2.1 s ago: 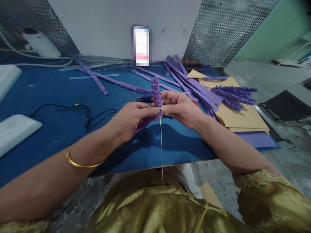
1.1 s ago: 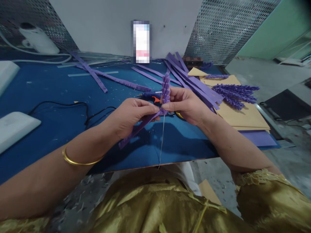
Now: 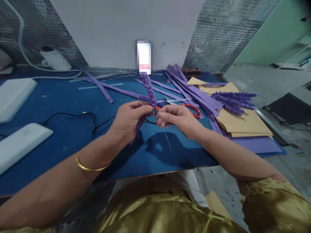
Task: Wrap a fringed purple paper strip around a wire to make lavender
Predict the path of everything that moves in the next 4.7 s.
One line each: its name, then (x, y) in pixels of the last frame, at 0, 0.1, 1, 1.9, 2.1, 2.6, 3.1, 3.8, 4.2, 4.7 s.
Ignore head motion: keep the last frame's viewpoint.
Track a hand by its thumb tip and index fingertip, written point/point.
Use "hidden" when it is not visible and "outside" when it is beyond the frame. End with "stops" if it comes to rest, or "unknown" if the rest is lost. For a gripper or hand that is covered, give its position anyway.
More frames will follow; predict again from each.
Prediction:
purple paper lavender sprig on wire: (154, 104) (153, 104) (149, 101) (146, 103) (146, 102) (146, 104) (146, 107) (150, 101) (149, 101) (152, 103)
left hand: (158, 108)/(153, 110) (159, 107)/(153, 109) (161, 105)/(155, 109) (155, 101)/(151, 104) (154, 98)/(151, 103) (143, 88)/(147, 96) (139, 84)/(136, 92) (159, 104)/(156, 108) (159, 105)/(155, 108) (161, 109)/(157, 111)
right hand: (156, 113)/(160, 119) (155, 118)/(159, 122) (157, 118)/(157, 123) (156, 122)/(158, 126) (156, 122)/(158, 126) (155, 121)/(158, 125) (155, 123)/(157, 126) (160, 115)/(159, 120) (162, 108)/(162, 113) (161, 109)/(166, 114)

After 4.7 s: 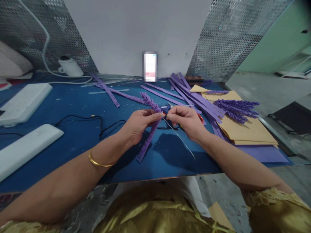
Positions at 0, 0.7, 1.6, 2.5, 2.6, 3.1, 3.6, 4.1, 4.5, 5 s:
left hand: (166, 115)/(162, 117) (164, 110)/(157, 115) (164, 111)/(160, 114) (164, 112)/(161, 113) (163, 112)/(159, 113) (161, 107)/(158, 113) (157, 103)/(152, 107) (145, 93)/(140, 100) (149, 96)/(144, 103) (161, 105)/(160, 109)
right hand: (167, 115)/(170, 119) (169, 115)/(171, 119) (164, 120)/(163, 125) (164, 120)/(165, 126) (164, 121)/(165, 127) (164, 123)/(165, 130) (164, 122)/(165, 129) (165, 122)/(164, 128) (165, 121)/(164, 128) (167, 116)/(165, 122)

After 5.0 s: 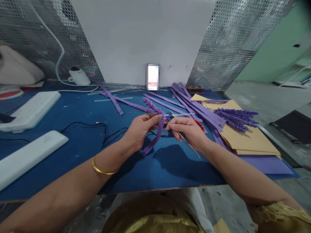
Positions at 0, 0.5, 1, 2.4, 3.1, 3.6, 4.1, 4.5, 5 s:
purple paper lavender sprig on wire: (159, 114) (157, 117) (156, 118) (156, 115) (155, 116) (154, 116) (151, 114) (147, 112) (146, 111)
blue hot glue gun: (168, 118) (168, 118) (168, 118) (168, 118) (168, 118) (179, 101) (192, 100) (181, 112) (175, 118)
left hand: (164, 115)/(163, 118) (167, 120)/(165, 122) (165, 119)/(162, 122) (163, 114)/(161, 119) (161, 116)/(162, 119) (160, 114)/(160, 118) (155, 111)/(156, 114) (152, 109)/(152, 111) (150, 106)/(152, 110)
right hand: (170, 125)/(168, 130) (167, 129)/(166, 134) (166, 131)/(164, 135) (169, 126)/(168, 128) (168, 123)/(174, 126) (179, 111)/(182, 111) (184, 109)/(182, 107) (173, 121)/(172, 123) (169, 126)/(172, 126)

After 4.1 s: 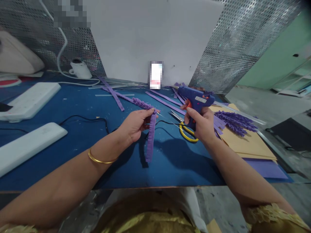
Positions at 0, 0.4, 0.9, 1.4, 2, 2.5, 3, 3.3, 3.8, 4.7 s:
purple paper lavender sprig on wire: (153, 111) (149, 109) (148, 108) (148, 107) stops
blue hot glue gun: (195, 100) (183, 112) (177, 117) (177, 117) (176, 117) (176, 117) (176, 117) (176, 118) stops
left hand: (157, 108)/(158, 112) (155, 106)/(154, 109) (153, 104)/(154, 107) stops
right hand: (187, 108)/(185, 106) (175, 120)/(174, 122) (171, 125)/(174, 125) (171, 125)/(172, 123) (170, 125)/(172, 121) (170, 125)/(173, 122) (171, 126)/(174, 126) (171, 126)/(175, 127) (170, 127)/(173, 127) (170, 129)/(173, 128)

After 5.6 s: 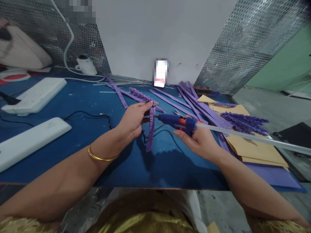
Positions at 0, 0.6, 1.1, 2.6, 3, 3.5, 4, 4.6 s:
purple paper lavender sprig on wire: (151, 104) (149, 104) (156, 108) (173, 122) (178, 123) (178, 128) stops
blue hot glue gun: (180, 122) (201, 103) (176, 116) (167, 116) stops
left hand: (158, 101)/(157, 104) (154, 101)/(155, 103) (160, 106)/(163, 109) (180, 129)/(177, 132) (182, 133)/(180, 136) (180, 137)/(179, 143) (180, 136)/(175, 143) (181, 138)/(178, 144)
right hand: (174, 131)/(178, 131) (200, 107)/(189, 112) (176, 120)/(174, 119) (176, 123)/(171, 119) (179, 123)/(174, 120) (178, 129)/(171, 126) (179, 124)/(171, 125) (177, 130)/(177, 131)

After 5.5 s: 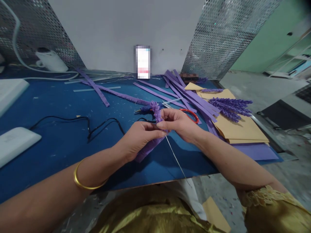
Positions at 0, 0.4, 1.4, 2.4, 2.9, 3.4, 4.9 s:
purple paper lavender sprig on wire: (159, 119) (159, 119) (158, 117) (166, 116) (166, 118) (164, 120) (159, 118)
left hand: (168, 134)/(167, 135) (169, 134)/(169, 132) (165, 124)/(164, 125) (162, 125)/(162, 131) (165, 130)/(164, 135) stops
right hand: (155, 126)/(164, 124) (155, 124)/(164, 125) (161, 118)/(157, 113) (165, 119)/(159, 115) (166, 122)/(161, 120) (162, 127)/(162, 124) (157, 119)/(160, 123)

